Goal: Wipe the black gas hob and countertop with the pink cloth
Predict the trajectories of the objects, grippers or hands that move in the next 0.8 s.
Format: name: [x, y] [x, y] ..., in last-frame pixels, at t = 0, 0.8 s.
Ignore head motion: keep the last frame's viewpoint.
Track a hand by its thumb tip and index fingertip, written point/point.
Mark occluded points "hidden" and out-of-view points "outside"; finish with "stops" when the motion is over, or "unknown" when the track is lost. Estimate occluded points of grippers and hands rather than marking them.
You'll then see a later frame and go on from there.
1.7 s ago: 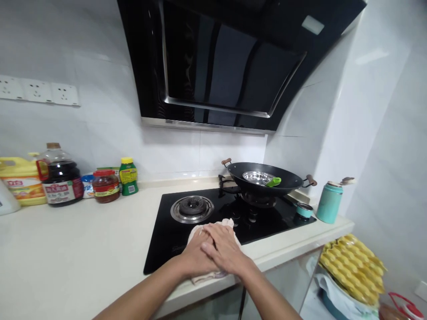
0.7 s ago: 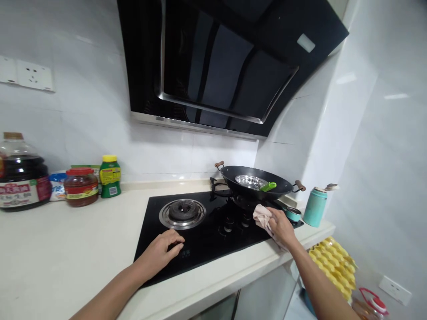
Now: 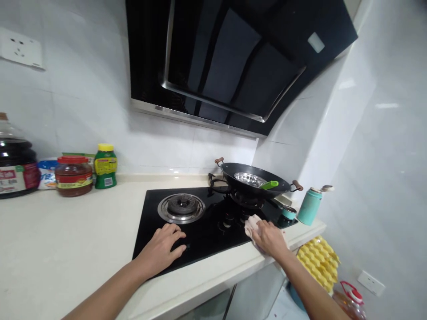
pink cloth: [249, 218] [230, 215]

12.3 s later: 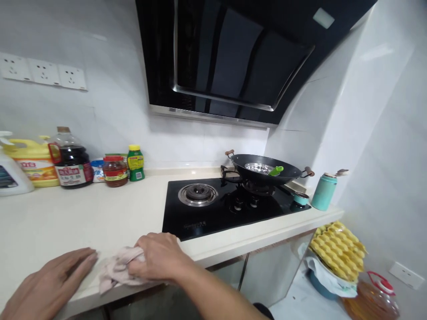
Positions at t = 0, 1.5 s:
pink cloth: [123, 268] [192, 240]
left hand: [93, 259]/[96, 257] [213, 240]/[209, 219]
right hand: [128, 270]/[138, 254] [227, 222]/[226, 218]

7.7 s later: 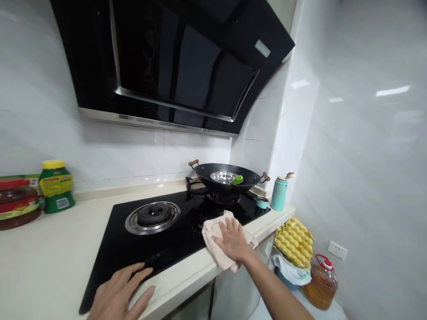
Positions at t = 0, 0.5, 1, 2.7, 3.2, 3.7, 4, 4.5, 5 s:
pink cloth: [225, 239] [165, 262] [174, 258] hidden [123, 224] [168, 250] [185, 226] [185, 214] [190, 213]
left hand: [149, 290]/[151, 271] [140, 281]/[139, 259] [181, 276]/[181, 243] unknown
right hand: [212, 237]/[220, 223] [149, 265]/[156, 241] [220, 222]/[215, 222] [237, 226]/[238, 224] stops

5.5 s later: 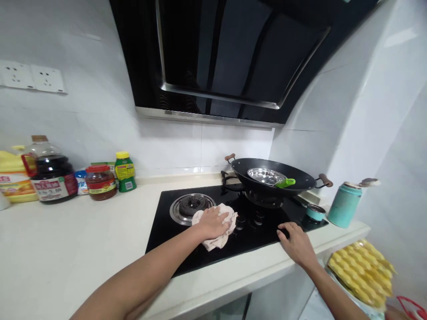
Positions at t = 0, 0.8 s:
pink cloth: [216, 227] [229, 262]
left hand: [230, 224]/[229, 215] [249, 279]/[247, 242]

